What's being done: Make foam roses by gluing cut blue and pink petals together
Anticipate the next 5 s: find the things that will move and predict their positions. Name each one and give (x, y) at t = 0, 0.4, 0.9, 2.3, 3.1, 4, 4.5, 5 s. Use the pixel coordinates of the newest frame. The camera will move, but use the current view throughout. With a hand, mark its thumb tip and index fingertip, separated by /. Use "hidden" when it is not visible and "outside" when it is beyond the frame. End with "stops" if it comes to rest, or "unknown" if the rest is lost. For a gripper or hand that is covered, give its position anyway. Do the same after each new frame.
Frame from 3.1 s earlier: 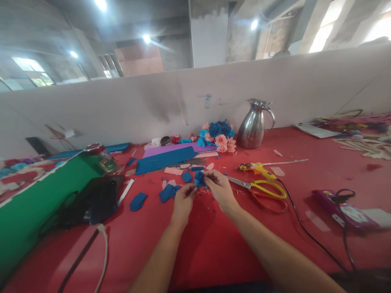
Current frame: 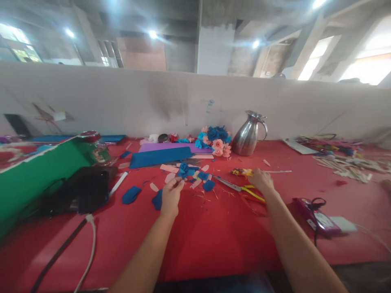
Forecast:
blue foam rose in progress: (183, 170) (185, 171) (187, 170) (189, 173) (171, 167) (142, 169) (143, 167) (146, 166)
yellow hot glue gun: (247, 173) (247, 173) (249, 161) (213, 185) hidden (253, 177) stops
left hand: (185, 180)/(184, 179) (188, 182)/(186, 183) (189, 182)/(187, 183) (191, 183)/(190, 188) (175, 177)/(174, 178) (148, 178)/(147, 178) (142, 179)/(145, 178) (144, 179)/(146, 177)

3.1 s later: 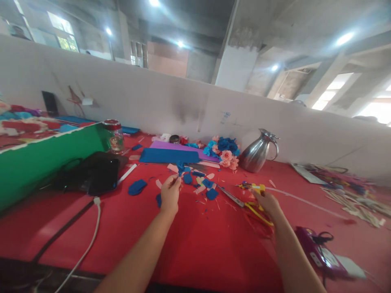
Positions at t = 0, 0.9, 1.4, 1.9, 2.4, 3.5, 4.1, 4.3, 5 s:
blue foam rose in progress: (181, 167) (154, 163) (156, 161) (158, 162) (187, 169) (191, 178) stops
left hand: (183, 177)/(181, 179) (158, 173)/(157, 173) (153, 173)/(155, 172) (155, 173)/(157, 172) (188, 179)/(185, 181) (201, 188)/(198, 188) (199, 187)/(196, 189) stops

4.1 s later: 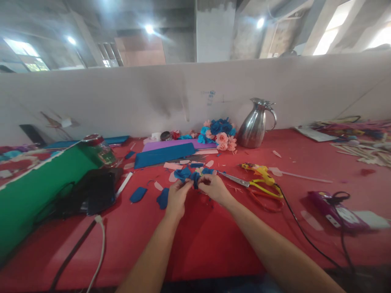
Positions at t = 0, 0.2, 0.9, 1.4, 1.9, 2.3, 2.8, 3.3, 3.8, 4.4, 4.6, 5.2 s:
blue foam rose in progress: (185, 174) (185, 174) (184, 174) (183, 174) (185, 170) (186, 170) (188, 170) (196, 171) (197, 171) (191, 175) (190, 173) (192, 172)
blue foam petal: (196, 180) (196, 179) (197, 179) (202, 173) (206, 169) (202, 172) (200, 174) (200, 173) hidden hidden hidden hidden
left hand: (194, 181)/(192, 183) (194, 180)/(192, 181) (193, 181)/(191, 183) (192, 181)/(189, 182) (192, 178)/(191, 182) (193, 178)/(192, 183) (196, 180)/(194, 183) (201, 182)/(199, 183) (202, 184)/(202, 182) (196, 183)/(193, 183) (198, 182)/(197, 181) (199, 181)/(199, 187)
right hand: (199, 186)/(198, 187) (200, 186)/(198, 187) (199, 188)/(198, 189) (204, 177)/(205, 180) (207, 172)/(210, 175) (204, 175)/(205, 177) (200, 178)/(203, 180) (199, 181)/(199, 184) (199, 181)/(197, 184) (200, 187)/(193, 186) (198, 182)/(198, 179) (195, 180)/(197, 181)

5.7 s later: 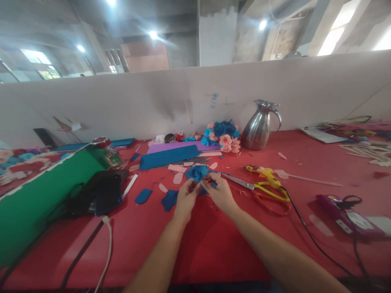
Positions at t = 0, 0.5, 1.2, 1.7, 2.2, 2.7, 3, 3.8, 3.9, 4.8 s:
blue foam petal: hidden hidden (188, 195) (186, 202) (186, 192) (191, 188) (189, 188) (190, 187) (191, 188) hidden
left hand: (204, 184)/(202, 183) (180, 178)/(182, 176) (181, 190)/(182, 188) (182, 189)/(183, 191) (188, 191)/(186, 191) (188, 186)/(188, 185) (195, 188)/(193, 186) (196, 187)/(192, 187) (196, 188)/(193, 188) (193, 182)/(187, 174)

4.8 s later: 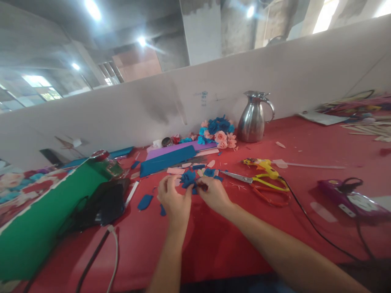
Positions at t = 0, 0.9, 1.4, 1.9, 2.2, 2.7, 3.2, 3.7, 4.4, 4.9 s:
blue foam rose in progress: (188, 178) (189, 179) (187, 180) (184, 182) (189, 182) (191, 185) (192, 187) (194, 184) (190, 181) (191, 181)
left hand: (188, 184)/(181, 177) (193, 186)/(176, 168) (193, 188)/(191, 184) (183, 189)/(182, 187) (190, 190)/(190, 189) (195, 192)/(195, 186) (196, 193)/(197, 186) (194, 191)/(197, 185) (194, 188)/(194, 180) (196, 189)/(195, 182)
right hand: (199, 189)/(194, 189) (199, 189)/(195, 190) (195, 191)/(194, 193) (195, 182)/(193, 189) (194, 183)/(196, 187) (196, 183)/(199, 186) (196, 182)/(201, 184) (197, 179)/(203, 183) (193, 189)/(198, 183) (192, 186)/(198, 187)

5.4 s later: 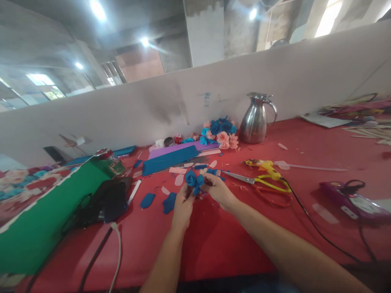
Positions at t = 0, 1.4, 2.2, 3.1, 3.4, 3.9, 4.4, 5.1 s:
right hand: (196, 184)/(200, 185) (201, 183)/(201, 180) (196, 186)/(198, 185) (195, 189)/(195, 187) (194, 189)/(194, 186) (195, 187)/(194, 184) (201, 178)/(200, 182) (204, 173)/(206, 179)

